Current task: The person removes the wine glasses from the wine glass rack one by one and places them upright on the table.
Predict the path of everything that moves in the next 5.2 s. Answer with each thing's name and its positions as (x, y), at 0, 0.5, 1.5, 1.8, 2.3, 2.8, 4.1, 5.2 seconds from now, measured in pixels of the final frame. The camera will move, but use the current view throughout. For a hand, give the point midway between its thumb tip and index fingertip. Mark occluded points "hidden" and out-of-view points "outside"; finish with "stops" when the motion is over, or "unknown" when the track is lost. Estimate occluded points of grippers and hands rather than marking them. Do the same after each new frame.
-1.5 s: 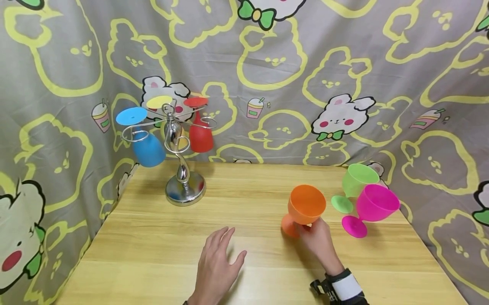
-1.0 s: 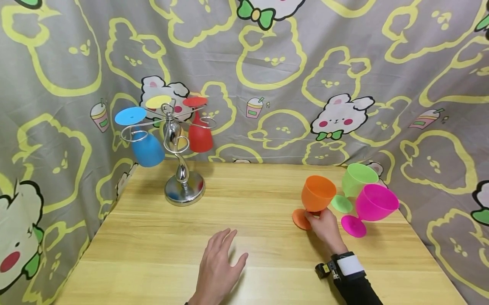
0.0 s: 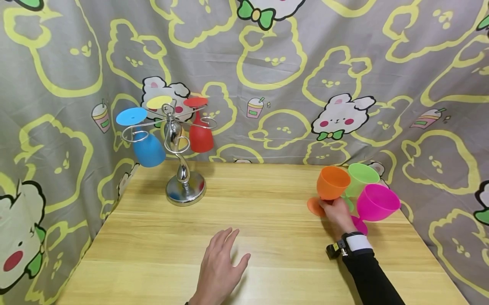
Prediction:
red wine glass: (201, 133) (201, 133) (201, 133) (201, 133) (201, 133) (201, 133) (201, 133) (184, 135)
blue wine glass: (146, 145) (146, 145) (146, 145) (146, 145) (146, 145) (146, 145) (146, 145) (146, 169)
right hand: (327, 200) (330, 198) (324, 207) (304, 217) (288, 230) stops

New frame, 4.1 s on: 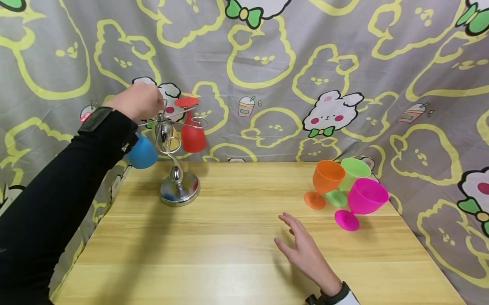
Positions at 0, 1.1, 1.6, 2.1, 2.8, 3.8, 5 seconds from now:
red wine glass: (193, 133) (175, 135) (141, 156) (132, 168) (132, 168) (154, 174) (162, 176)
yellow wine glass: hidden hidden (132, 174) (156, 179) (156, 179) (192, 166) (197, 161)
blue wine glass: (141, 152) (137, 170) (165, 180) (193, 166) (193, 166) (207, 144) (207, 142)
left hand: (161, 109) (162, 111) (161, 112) (166, 104) (166, 118) (166, 112) (173, 147)

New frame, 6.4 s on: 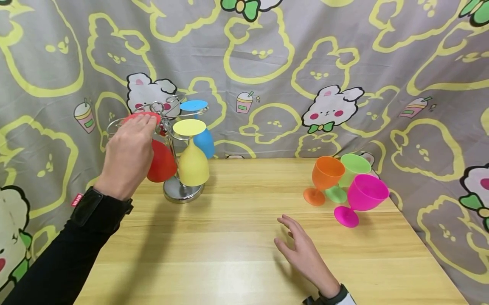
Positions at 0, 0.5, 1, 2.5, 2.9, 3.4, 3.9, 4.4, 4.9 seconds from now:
red wine glass: (160, 160) (168, 176) (215, 205) (246, 220) (247, 218) (250, 220) (260, 213) (282, 212) (310, 206)
left hand: (158, 125) (168, 143) (189, 163) (238, 234) (245, 237) (244, 238) (244, 238) (234, 229) (232, 230)

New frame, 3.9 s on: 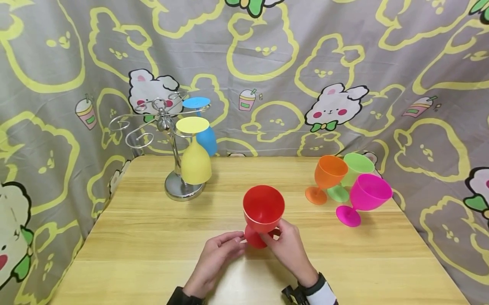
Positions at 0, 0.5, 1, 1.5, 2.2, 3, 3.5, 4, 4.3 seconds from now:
red wine glass: (263, 213) (284, 212) (313, 206) (325, 200) (338, 196) stops
left hand: (246, 237) (237, 228) (234, 229) (234, 230) (238, 233) (238, 232) (238, 231) (238, 232) (239, 227)
right hand: (264, 227) (286, 224) (311, 220) (322, 214) (330, 207) (335, 208) (334, 224) (287, 230) (273, 230)

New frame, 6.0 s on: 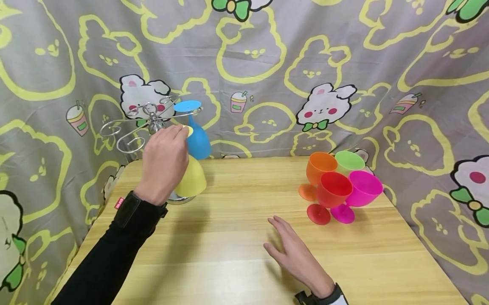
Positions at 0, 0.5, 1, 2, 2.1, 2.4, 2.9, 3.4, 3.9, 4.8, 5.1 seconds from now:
yellow wine glass: (191, 175) (182, 164) (196, 158) (234, 198) (238, 204) (249, 219) (266, 225) (254, 212) (258, 215) (264, 207) (271, 201)
left hand: (187, 134) (176, 127) (192, 124) (218, 156) (216, 161) (220, 186) (238, 216) (246, 225) (249, 229) (246, 227) (240, 220)

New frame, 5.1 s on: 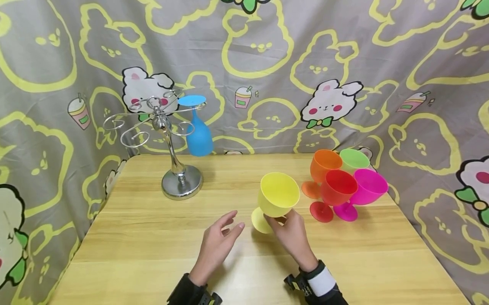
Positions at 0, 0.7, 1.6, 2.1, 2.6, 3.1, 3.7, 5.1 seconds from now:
yellow wine glass: (277, 198) (285, 193) (291, 177) (296, 170) stops
left hand: (245, 217) (239, 223) (238, 225) (239, 227) (240, 228) (239, 227) (236, 221) (225, 107)
right hand: (272, 213) (282, 205) (289, 191) (295, 185) (297, 183) (300, 184) (293, 203) (290, 222)

